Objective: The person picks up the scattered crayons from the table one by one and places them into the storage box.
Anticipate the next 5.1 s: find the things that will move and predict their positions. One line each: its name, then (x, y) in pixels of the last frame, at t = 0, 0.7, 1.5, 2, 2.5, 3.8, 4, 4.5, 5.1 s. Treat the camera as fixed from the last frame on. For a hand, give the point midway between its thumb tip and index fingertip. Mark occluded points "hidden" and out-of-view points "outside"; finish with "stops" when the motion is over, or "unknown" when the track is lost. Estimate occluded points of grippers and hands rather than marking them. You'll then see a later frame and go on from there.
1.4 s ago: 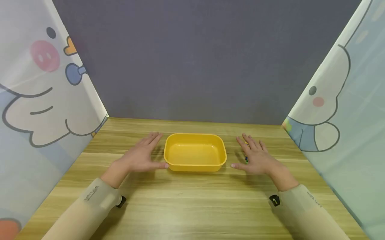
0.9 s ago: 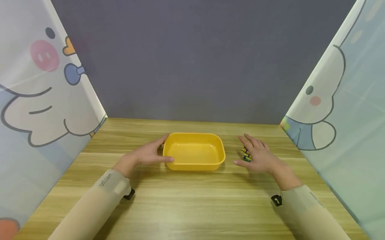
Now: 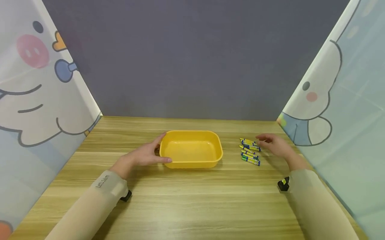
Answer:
orange-tipped crayon: (247, 140) (248, 140) (250, 139) (233, 131) (207, 129) (175, 141) (175, 143) stops
right hand: (260, 141) (254, 140) (256, 140) (237, 132) (211, 130) (178, 142) (177, 145) (178, 149) (178, 148)

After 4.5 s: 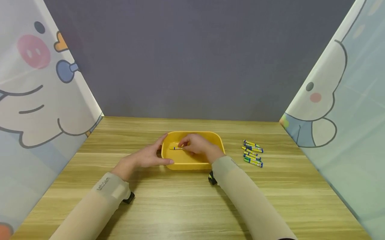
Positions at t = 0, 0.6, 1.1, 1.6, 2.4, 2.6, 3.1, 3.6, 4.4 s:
yellow-wrapped crayon with blue bands: (251, 143) (251, 143) (251, 143) (252, 144) (253, 144) (254, 143) (243, 137) (213, 133) (178, 143)
right hand: (179, 151) (179, 149) (184, 137) (235, 135) (258, 145) (260, 145) (247, 138) (217, 134) (180, 144)

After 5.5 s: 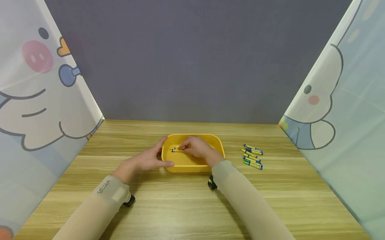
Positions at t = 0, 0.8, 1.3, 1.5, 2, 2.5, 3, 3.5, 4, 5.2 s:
green-tipped crayon: (251, 147) (251, 147) (251, 147) (251, 147) (253, 147) (255, 145) (227, 139) (200, 139) (185, 145) (179, 153)
right hand: (179, 153) (188, 140) (233, 138) (246, 143) (257, 147) (258, 146) (229, 141) (202, 141) (186, 147) (178, 155)

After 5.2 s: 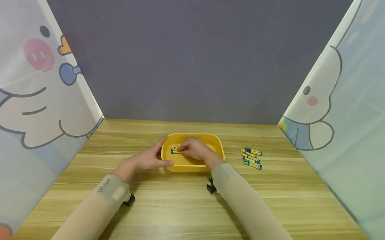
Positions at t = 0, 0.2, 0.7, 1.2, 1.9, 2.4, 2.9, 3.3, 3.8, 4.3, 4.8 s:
blue-tipped crayon: (253, 150) (253, 150) (253, 150) (253, 150) (253, 150) (254, 150) (258, 150) (252, 143) (229, 138) (203, 141) (182, 144)
right hand: (178, 155) (178, 155) (176, 149) (194, 137) (256, 148) (260, 149) (264, 151) (257, 145) (233, 140) (206, 142) (184, 146)

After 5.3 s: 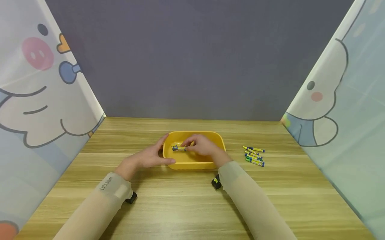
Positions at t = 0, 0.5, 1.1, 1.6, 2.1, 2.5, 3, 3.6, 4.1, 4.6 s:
black-tipped crayon: (256, 149) (256, 149) (256, 149) (256, 149) (256, 149) (256, 150) (255, 148) (231, 136) (196, 140) (180, 146)
right hand: (182, 150) (181, 153) (180, 152) (203, 135) (248, 141) (260, 152) (260, 150) (235, 137) (200, 142) (181, 148)

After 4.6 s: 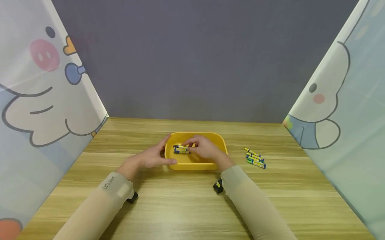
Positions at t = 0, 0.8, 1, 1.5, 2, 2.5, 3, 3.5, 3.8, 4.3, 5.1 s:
black-tipped crayon: (182, 147) (182, 154) stops
yellow-tipped crayon: (253, 152) (253, 152) (253, 152) (253, 152) (253, 152) (256, 151) (250, 144) (225, 138) (212, 140) (194, 145) (184, 155)
right hand: (183, 149) (183, 157) (183, 155) (204, 139) (250, 149) (260, 153) (254, 147) (230, 140) (216, 143) (195, 147) (185, 158)

